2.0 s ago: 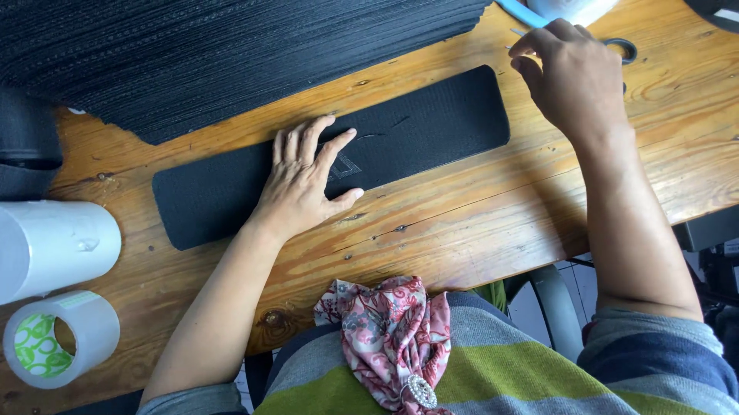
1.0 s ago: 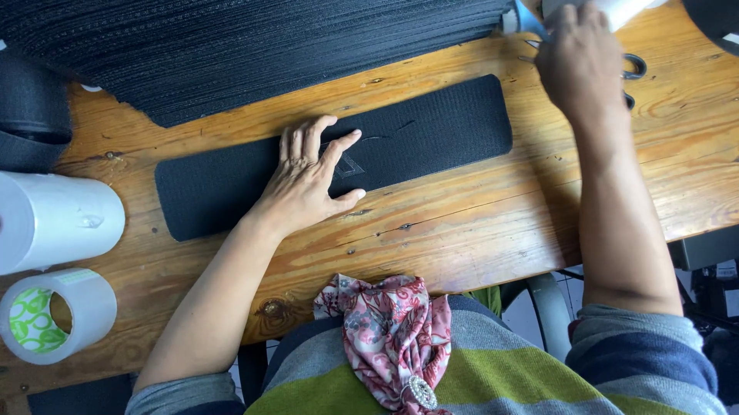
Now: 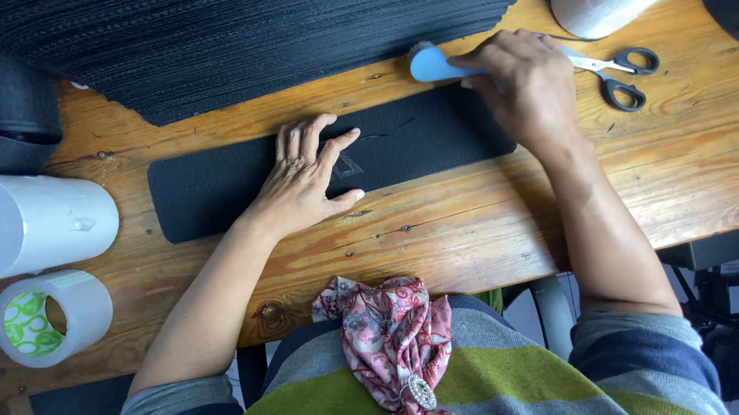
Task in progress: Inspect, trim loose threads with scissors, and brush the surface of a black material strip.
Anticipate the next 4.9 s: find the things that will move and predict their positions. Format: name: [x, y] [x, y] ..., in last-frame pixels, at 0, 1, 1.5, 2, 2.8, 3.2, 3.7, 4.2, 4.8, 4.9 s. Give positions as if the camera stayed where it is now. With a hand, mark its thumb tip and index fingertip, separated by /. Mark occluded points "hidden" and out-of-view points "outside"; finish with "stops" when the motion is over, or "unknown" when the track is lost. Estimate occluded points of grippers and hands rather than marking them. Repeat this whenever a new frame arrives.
small blue brush: [460, 69] [437, 105] [473, 61] [422, 117] [452, 85] [428, 129] [411, 132] [427, 203] [458, 94] [425, 139]
right hand: [461, 79]/[456, 61] [442, 112]/[444, 104] [475, 73]/[475, 54] [420, 127]/[421, 111] [450, 101]/[443, 88] [429, 135]/[415, 115] [405, 136]/[405, 130] [435, 203]/[412, 203] [460, 101]/[449, 85] [423, 150]/[409, 130]

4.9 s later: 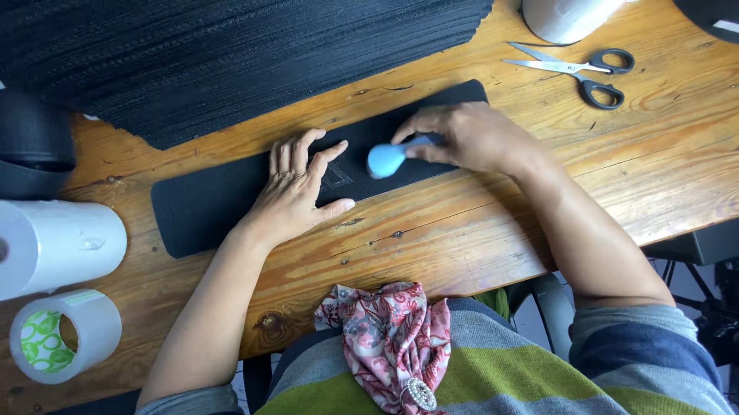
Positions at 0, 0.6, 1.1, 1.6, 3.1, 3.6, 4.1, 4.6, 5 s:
black material strip: [327, 169] [327, 169] [327, 169] [327, 169] [315, 181] [298, 192] [282, 197] stops
small blue brush: [409, 148] [448, 82] [403, 141] [433, 85] [439, 80] [417, 126] [436, 122] [488, 64] [490, 65]
left hand: [350, 203]/[342, 143] [345, 208]/[341, 147] [343, 208]/[341, 149] [340, 213]/[338, 153] [335, 218]/[332, 160] [325, 225]/[315, 164] [310, 231]/[294, 168] [306, 231]/[290, 172] [303, 230]/[287, 150]
right hand: [408, 158]/[395, 141] [450, 94]/[449, 80] [400, 152]/[400, 142] [428, 91]/[436, 79] [435, 93]/[438, 73] [416, 141]/[412, 125] [439, 127]/[437, 126] [484, 62]/[497, 32] [427, 122]/[434, 132]

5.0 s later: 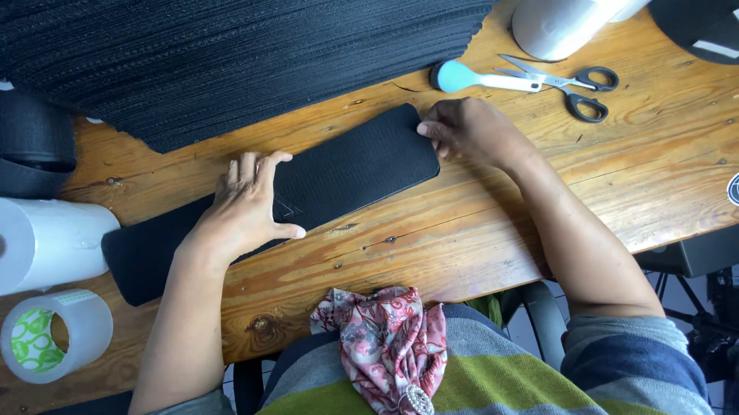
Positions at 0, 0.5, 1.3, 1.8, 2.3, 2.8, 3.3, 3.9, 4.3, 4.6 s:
left hand: [299, 236]/[285, 157] [313, 161]/[304, 144] [309, 150]/[310, 146] [308, 145]/[312, 142] [312, 150]/[312, 144] [312, 153]/[312, 144] [312, 150]/[313, 143] [313, 151]/[312, 147] [317, 144]/[319, 140] [324, 145]/[324, 145]
right hand: [421, 132]/[428, 142] [419, 128]/[419, 132] [424, 129]/[425, 129] [427, 130]/[427, 128] [428, 132]/[427, 129] [424, 134]/[427, 131] [426, 132]/[428, 131] [429, 131]/[429, 132] [427, 126]/[428, 124] [430, 130]/[430, 132]

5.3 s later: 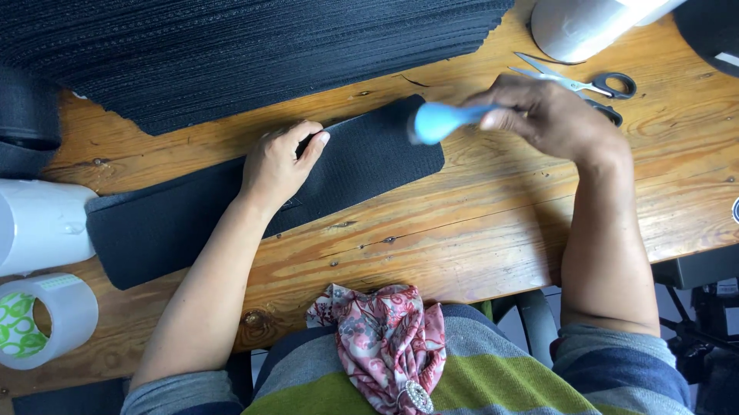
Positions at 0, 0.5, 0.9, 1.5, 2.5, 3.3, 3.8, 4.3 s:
small blue brush: [465, 115] [482, 112] [488, 73] [432, 102] [445, 91] [409, 121] [455, 77] [437, 106]
right hand: [482, 124]/[462, 110] [485, 123]/[478, 116] [486, 85]/[495, 76] [436, 140]/[446, 117] [445, 129]/[458, 110] [441, 133]/[433, 120] [457, 113]/[466, 101] [443, 140]/[445, 120]

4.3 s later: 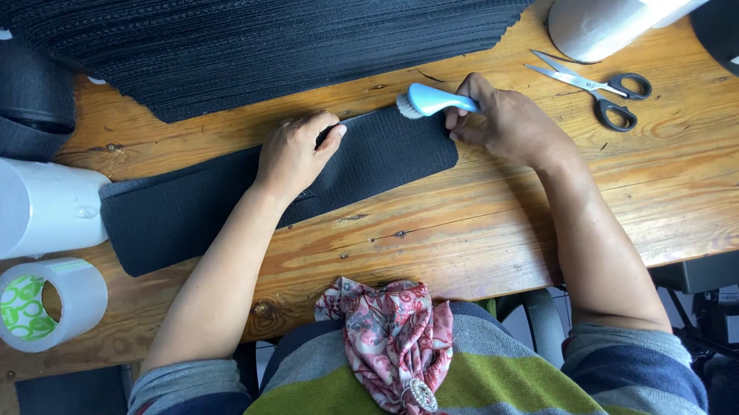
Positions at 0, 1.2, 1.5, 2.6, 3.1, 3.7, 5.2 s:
small blue brush: [453, 100] [458, 74] [474, 94] [435, 96] [436, 94] [436, 92] [468, 127]
left hand: [339, 129]/[335, 132] [340, 129]/[333, 133] [339, 128]/[334, 130] [341, 129]/[335, 132] [390, 141]/[389, 139] [444, 121]/[434, 132] [356, 188]/[332, 125]
right hand: [457, 135]/[460, 115] [469, 99]/[482, 89] [478, 104]/[487, 105] [431, 110]/[437, 92] [428, 109]/[447, 99] [451, 104]/[449, 96] [469, 122]/[492, 134]

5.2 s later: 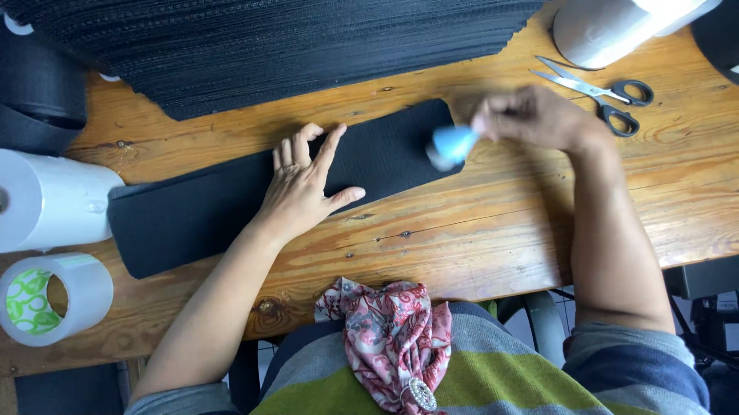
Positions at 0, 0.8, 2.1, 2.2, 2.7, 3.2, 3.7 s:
black material strip: [290, 188] [290, 189] [297, 188] [297, 188] [315, 176] [315, 179] [348, 155]
small blue brush: [475, 131] [428, 108] [492, 76] [539, 73] [457, 102] [428, 109] [445, 99]
left hand: [363, 190]/[341, 128] [361, 196]/[345, 130] [374, 200]/[346, 136] [373, 200]/[348, 136] [389, 187]/[371, 123] [392, 200]/[370, 122] [361, 209]/[342, 120]
right hand: [475, 127]/[498, 139] [425, 113]/[432, 103] [495, 82]/[506, 87] [540, 73]/[538, 70] [459, 106]/[458, 94] [427, 113]/[434, 104] [455, 100]/[453, 94]

